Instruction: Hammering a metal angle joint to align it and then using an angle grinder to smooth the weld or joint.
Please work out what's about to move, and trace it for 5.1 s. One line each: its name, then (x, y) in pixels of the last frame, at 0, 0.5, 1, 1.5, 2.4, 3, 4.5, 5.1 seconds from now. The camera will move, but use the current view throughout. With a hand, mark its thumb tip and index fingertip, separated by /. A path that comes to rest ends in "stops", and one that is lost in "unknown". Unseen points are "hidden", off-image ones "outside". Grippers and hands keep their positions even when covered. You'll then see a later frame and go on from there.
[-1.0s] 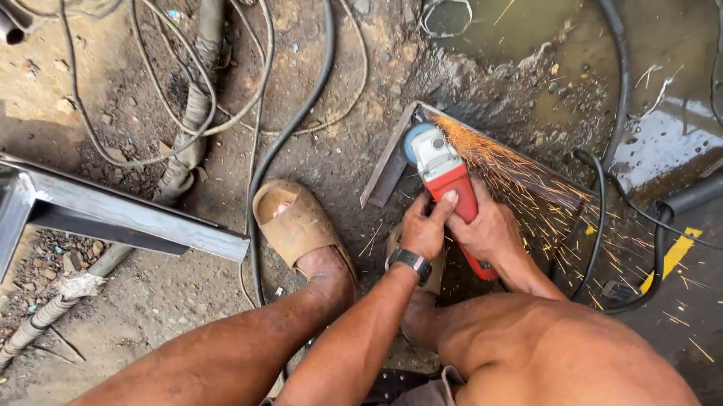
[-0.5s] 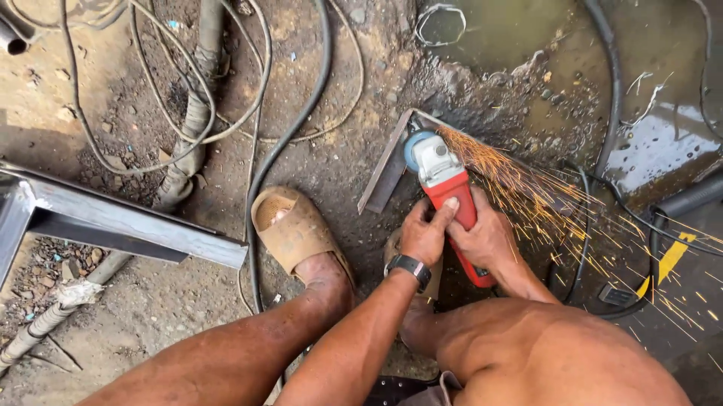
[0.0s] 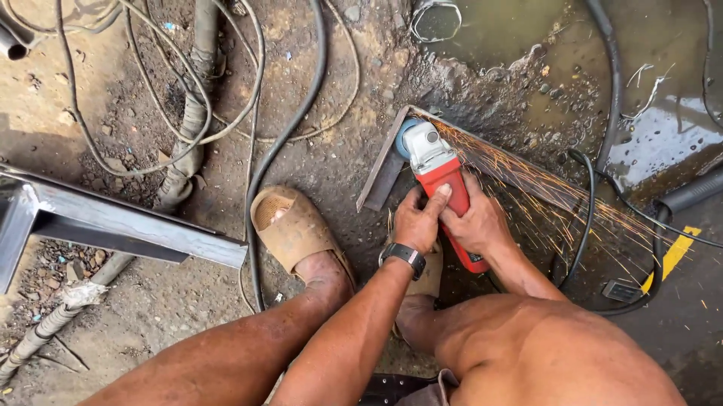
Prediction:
red angle grinder: (439, 180) (452, 191) (480, 215) (468, 205) (451, 199) (448, 194) (449, 190) (445, 185)
left hand: (451, 186)/(438, 188) (461, 196)/(448, 198) (377, 169)/(379, 187) (347, 323)/(340, 321) (464, 207)/(444, 205) (464, 205)/(444, 206) (464, 197)/(442, 198) (460, 192)/(437, 193)
right hand: (439, 203)/(452, 175) (454, 211)/(464, 187) (477, 242)/(489, 217) (458, 232)/(476, 204) (455, 221)/(461, 198) (453, 221)/(462, 196) (454, 217)/(459, 188) (452, 210)/(457, 186)

